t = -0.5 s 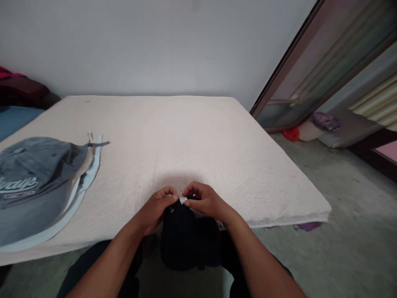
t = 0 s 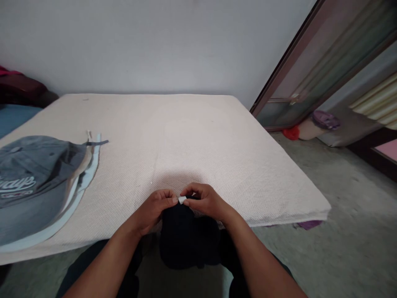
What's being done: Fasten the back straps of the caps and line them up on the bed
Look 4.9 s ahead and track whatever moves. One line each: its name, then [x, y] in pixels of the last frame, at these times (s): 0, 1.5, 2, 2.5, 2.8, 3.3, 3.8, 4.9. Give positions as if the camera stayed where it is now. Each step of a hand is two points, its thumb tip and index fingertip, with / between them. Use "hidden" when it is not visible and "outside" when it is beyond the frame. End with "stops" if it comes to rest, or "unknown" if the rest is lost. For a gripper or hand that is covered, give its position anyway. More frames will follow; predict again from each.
left hand: [179, 200]/[175, 203] [183, 201]/[180, 193] [181, 198]/[178, 193] [181, 197]/[178, 192] [180, 197]/[178, 192] [178, 193]/[180, 192] [182, 210]/[185, 199] [185, 198]/[181, 204]
right hand: [185, 202]/[182, 198] [186, 203]/[189, 201] [186, 206]/[190, 203] [189, 205]/[191, 203] [191, 201]/[195, 204] [188, 202]/[191, 203] [192, 200]/[195, 200] [187, 202]/[186, 198]

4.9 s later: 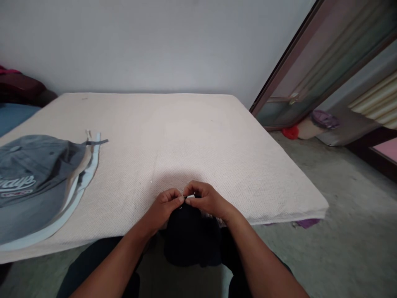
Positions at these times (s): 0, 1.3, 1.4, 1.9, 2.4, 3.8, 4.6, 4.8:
left hand: [185, 197]/[181, 203] [180, 198]/[178, 201] [178, 199]/[178, 200] [185, 200]/[181, 203] [187, 209]/[185, 206] [176, 191]/[181, 200] [183, 198]/[181, 196] [184, 198]/[179, 198]
right hand: [187, 201]/[185, 197] [187, 198]/[189, 195] [189, 197]/[189, 195] [189, 196]/[188, 196] [189, 204]/[192, 204] [193, 198]/[194, 201] [186, 203]/[186, 199] [186, 199]/[187, 198]

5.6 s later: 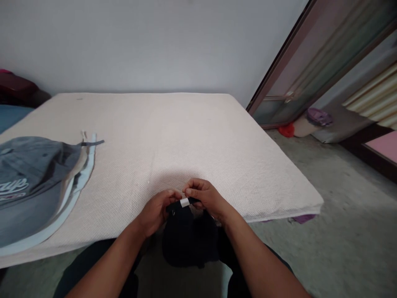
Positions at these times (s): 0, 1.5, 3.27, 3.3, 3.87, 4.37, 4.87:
navy blue baseball cap: [190, 237] [184, 198] [244, 114] [243, 118] [239, 123] stops
left hand: [175, 191]/[181, 198] [157, 176]/[163, 169] [166, 169]/[170, 166] [167, 170]/[170, 167] [161, 172]/[163, 170] [117, 177]/[113, 180] [63, 192]/[67, 189]
right hand: [185, 189]/[186, 193] [214, 166]/[210, 165] [266, 121]/[262, 121] [265, 122]/[262, 122] [256, 137]/[258, 136] [240, 154]/[240, 151] [222, 155]/[223, 156]

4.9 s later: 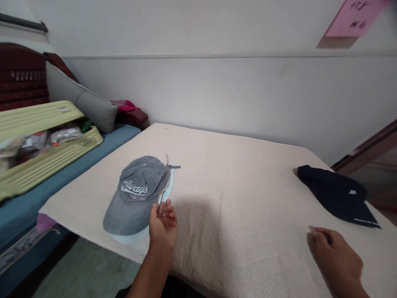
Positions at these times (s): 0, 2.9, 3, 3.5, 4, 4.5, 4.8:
gray "Always" baseball cap: [138, 193] [240, 248] [248, 251] [271, 265] [276, 291] [278, 296] [268, 290]
left hand: [158, 204]/[163, 203] [210, 203]/[224, 205] [211, 202]/[229, 207] [241, 227]/[240, 217] [251, 250]/[248, 247] [254, 227]/[259, 233] [245, 222]/[245, 218]
right hand: [315, 231]/[315, 231] [265, 231]/[257, 220] [274, 243]/[264, 227] [302, 246]/[286, 233] [324, 263]/[298, 251] [307, 266]/[304, 257] [277, 246]/[274, 243]

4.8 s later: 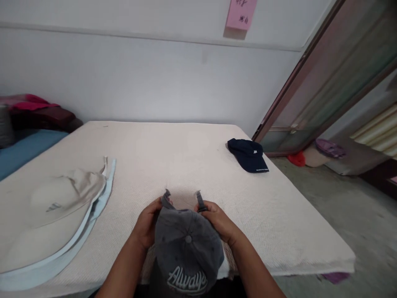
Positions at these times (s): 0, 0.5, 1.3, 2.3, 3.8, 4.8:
gray "Always" baseball cap: [188, 252] [191, 248] [193, 241] [190, 249] [190, 253] [191, 254]
left hand: [169, 204]/[170, 201] [183, 200]/[183, 199] [184, 193]/[185, 195] [192, 201]/[190, 200] [191, 200]/[191, 203] [192, 201]/[190, 204]
right hand: [197, 213]/[194, 212] [215, 188]/[212, 189] [216, 182]/[210, 186] [192, 198]/[195, 200] [194, 201]/[194, 210] [192, 204]/[192, 201]

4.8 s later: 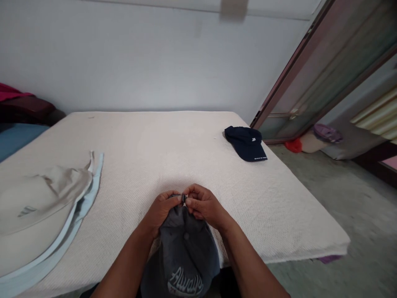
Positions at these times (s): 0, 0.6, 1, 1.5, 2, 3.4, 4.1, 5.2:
gray "Always" baseball cap: [184, 255] [183, 256] [184, 256] [184, 256] [184, 256] [184, 258] [186, 261] [186, 263]
left hand: [184, 196]/[183, 200] [184, 201]/[184, 204] [184, 201]/[184, 207] [185, 201]/[183, 205] [186, 200]/[182, 201] [184, 203]/[182, 207] [182, 201]/[180, 206] [189, 203]/[185, 205]
right hand: [185, 200]/[184, 196] [188, 200]/[183, 195] [188, 202]/[187, 198] [188, 201]/[189, 198] [186, 198]/[187, 194] [199, 186]/[202, 183] [200, 186]/[202, 180] [190, 201]/[190, 195]

